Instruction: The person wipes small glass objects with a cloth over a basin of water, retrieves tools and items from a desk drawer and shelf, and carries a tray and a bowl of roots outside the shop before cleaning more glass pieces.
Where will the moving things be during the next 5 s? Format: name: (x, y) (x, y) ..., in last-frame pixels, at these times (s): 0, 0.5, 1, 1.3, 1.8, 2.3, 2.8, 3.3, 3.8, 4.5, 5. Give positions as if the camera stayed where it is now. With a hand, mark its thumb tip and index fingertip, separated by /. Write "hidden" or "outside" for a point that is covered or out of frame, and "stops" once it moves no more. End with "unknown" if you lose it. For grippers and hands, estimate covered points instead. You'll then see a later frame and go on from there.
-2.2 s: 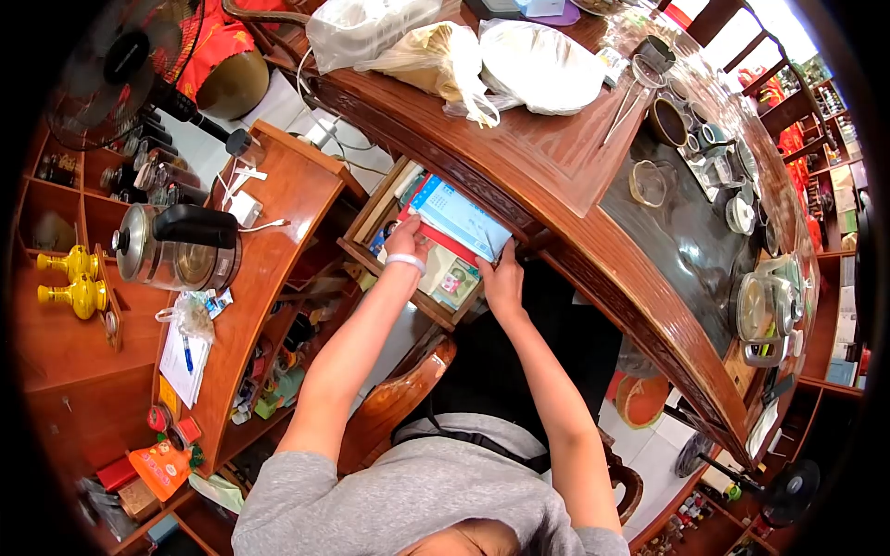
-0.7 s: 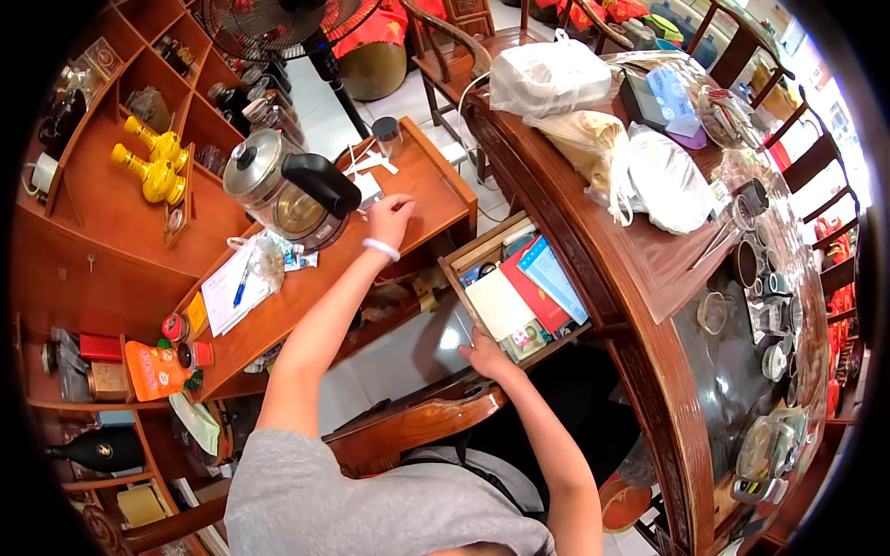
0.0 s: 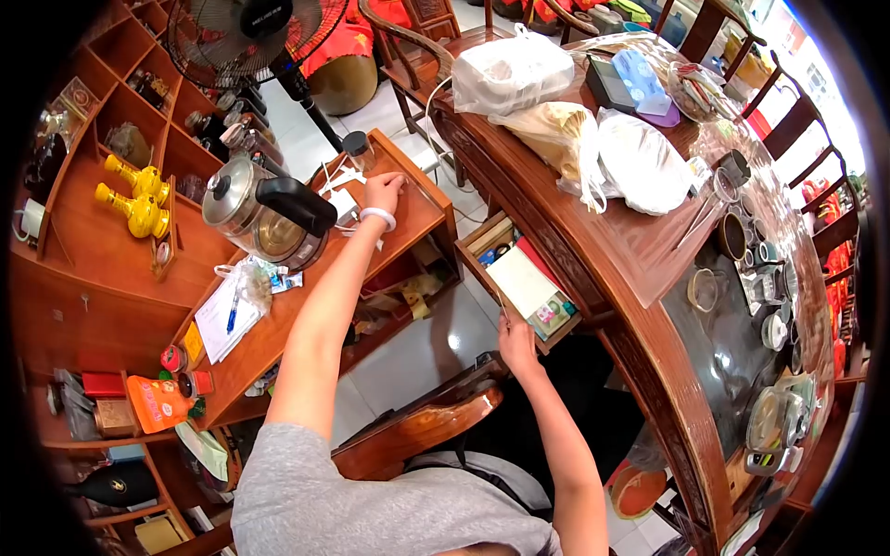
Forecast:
wooden desk drawer: (517, 282) (535, 268) (599, 299) hidden hidden hidden hidden hidden hidden hidden hidden
thin metal pick tool: (405, 182) (444, 255) (523, 310) (714, 401) (797, 485) hidden hidden hidden hidden hidden (783, 463)
left hand: (400, 179)/(401, 179) (440, 240)/(446, 241) (525, 302)/(528, 302) (726, 387)/(728, 385) unknown
right hand: (503, 319)/(503, 312) (538, 304)/(537, 287) (569, 336)/(560, 346) (707, 394)/(694, 402) (793, 499)/(787, 497) unknown

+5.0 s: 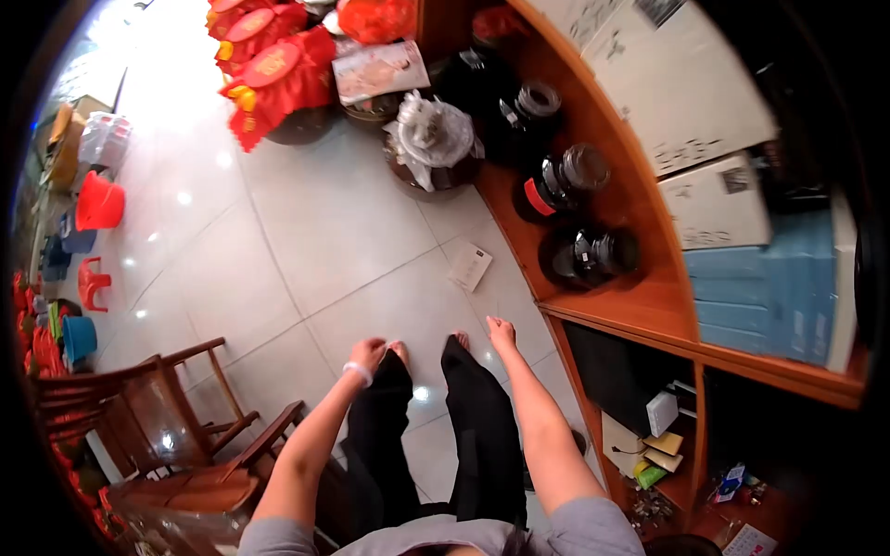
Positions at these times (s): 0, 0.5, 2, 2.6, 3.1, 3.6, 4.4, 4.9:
thin metal pick tool: (491, 321) (478, 283) hidden hidden hidden hidden (740, 292) (460, 284)
white tea box with black lettering: (470, 267) (471, 265) (788, 190) (781, 192) (773, 189) (765, 184) (754, 182) (754, 182)
left hand: (383, 349)/(381, 345) (458, 278)/(453, 268) (772, 186)/(771, 149) (789, 189)/(788, 141) (791, 192)/(784, 141) (785, 183)/(784, 139) (780, 183)/(773, 140) (262, 413)/(267, 416)
right hand: (486, 319)/(492, 318) (477, 275)/(478, 278) (806, 282)/(818, 267) (800, 256)/(806, 252) (794, 244)/(796, 245) unknown

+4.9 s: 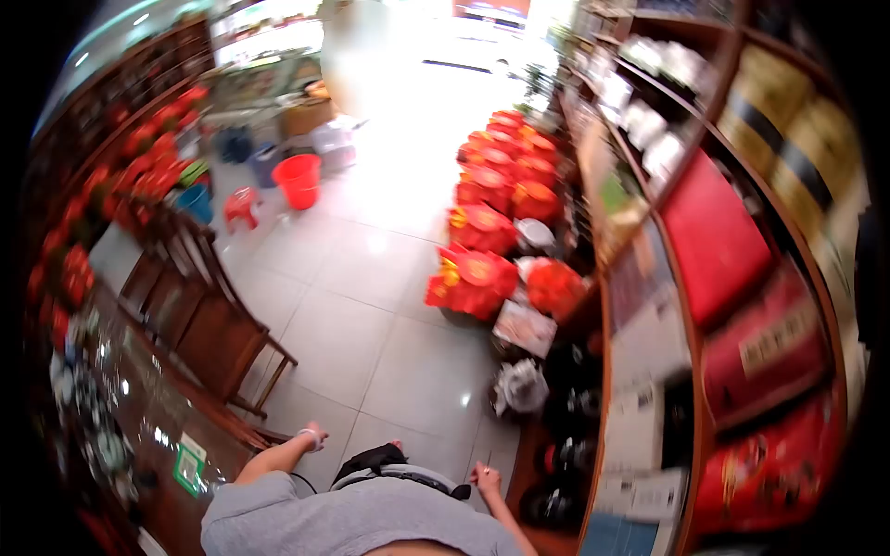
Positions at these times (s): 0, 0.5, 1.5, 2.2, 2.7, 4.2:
left hand: (329, 434)/(328, 437) (323, 367)/(322, 369) (261, 252)/(262, 253) (231, 211)/(232, 212) (232, 188)/(232, 190) (337, 93)/(336, 98)
right hand: (478, 463)/(473, 473) (447, 364)/(446, 374) (349, 203)/(351, 208) (301, 144)/(307, 144) (323, 157)/(324, 161) (399, 113)/(400, 116)

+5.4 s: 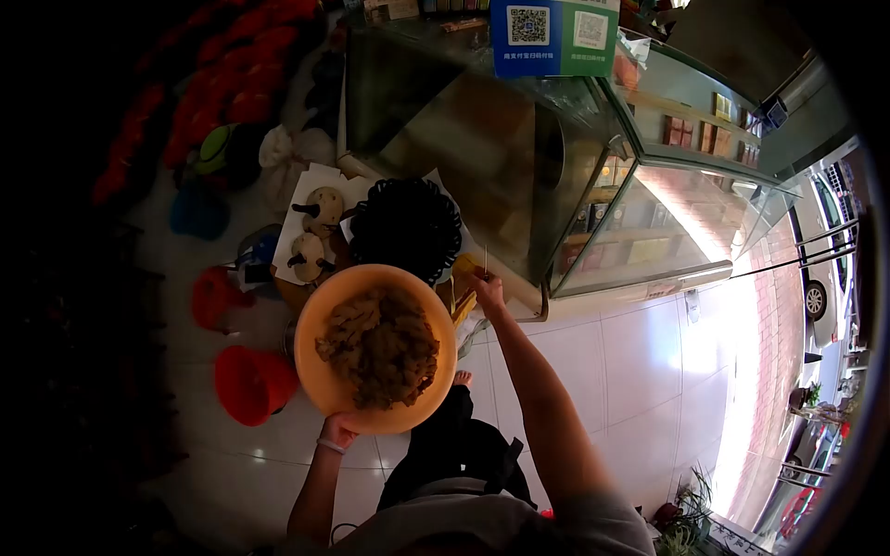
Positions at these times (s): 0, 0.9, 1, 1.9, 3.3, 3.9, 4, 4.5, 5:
thin metal pick tool: (485, 267) (471, 225) (468, 224) (464, 215) (595, 354) (729, 485) (736, 491) (754, 502) (777, 488)
orange bowl of roots: (375, 347) (385, 327) (385, 327) (385, 327) (385, 327) (385, 327) (385, 327) hidden hidden
blue basket tray of dark slices with paper sheet: (406, 228) (404, 231) (403, 231) (400, 220) (511, 313) (731, 445) (740, 450) (770, 460) (788, 455)
left hand: (349, 413)/(355, 403) (348, 253)/(342, 247) (351, 254)/(347, 249) (346, 225)/(344, 226) (424, 305)/(425, 300) (714, 399)/(714, 397) (730, 407)/(730, 405) (774, 428)/(772, 427) (790, 430)/(788, 430)
right hand: (468, 276)/(469, 275) (456, 232)/(462, 233) (455, 232)/(461, 232) (456, 226)/(456, 213) (579, 353)/(578, 358) (726, 481)/(722, 488) (733, 487)/(728, 494) (753, 493)/(750, 502) (776, 484)/(775, 490)

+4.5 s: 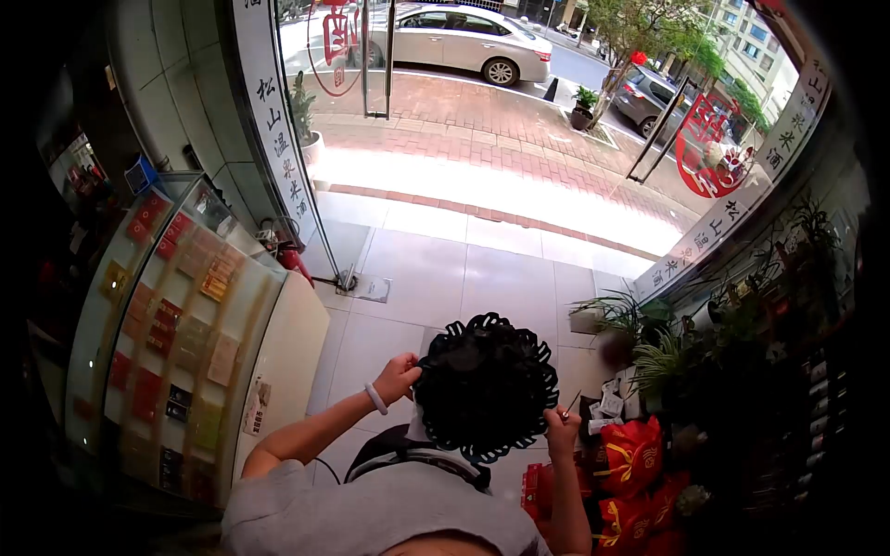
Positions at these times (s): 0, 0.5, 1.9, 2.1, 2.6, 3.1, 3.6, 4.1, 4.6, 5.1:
thin metal pick tool: (569, 409) (623, 272) (553, 111) (536, 103) (505, 92) (466, 86) hidden hidden hidden hidden
blue basket tray of dark slices with paper sheet: (485, 386) (567, 256) (517, 107) (503, 103) (480, 97) (441, 95) (406, 85) (373, 76) (354, 70) (333, 67)
left hand: (421, 371)/(423, 368) (524, 243)/(524, 244) (492, 102)/(492, 104) (480, 100)/(480, 102) (459, 98)/(458, 99) (426, 98)/(425, 100) (394, 90)/(393, 91) (366, 82)/(365, 83) (343, 77)/(343, 77) (324, 74)/(324, 74)
right hand: (547, 411)/(557, 424) (613, 275)/(623, 280) (545, 115)/(548, 116) (529, 108)/(529, 109) (500, 97)/(500, 97) (459, 92)/(461, 92) (421, 79)/(420, 80) (384, 70)/(382, 71) (367, 64)/(367, 65) (344, 60)/(344, 61)

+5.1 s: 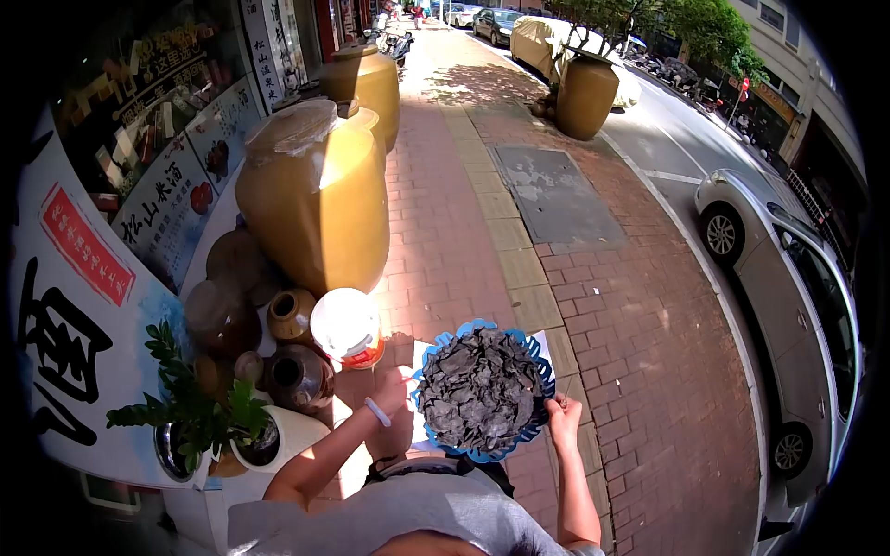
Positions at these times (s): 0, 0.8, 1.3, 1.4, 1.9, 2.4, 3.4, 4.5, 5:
thin metal pick tool: hidden hidden hidden hidden hidden hidden (274, 286) (324, 344) (351, 338)
blue basket tray of dark slices with paper sheet: (481, 391) (472, 231) (410, 216) (394, 219) (346, 258) (305, 296) (280, 309) stops
left hand: (416, 384)/(417, 383) (427, 245)/(427, 245) (379, 244)/(376, 245) (368, 252)/(365, 253) (341, 305)/(336, 302) (314, 337)/(312, 338) (295, 330)/(291, 331) (442, 429)/(445, 432) (476, 428)/(479, 428)
right hand: (551, 403)/(549, 408) (530, 231)/(530, 234) (455, 196)/(456, 199) (437, 198)/(441, 200) (369, 226)/(369, 230) (315, 263)/(317, 261) (278, 283)/(280, 283) (333, 353)/(336, 351) (360, 347)/(359, 351)

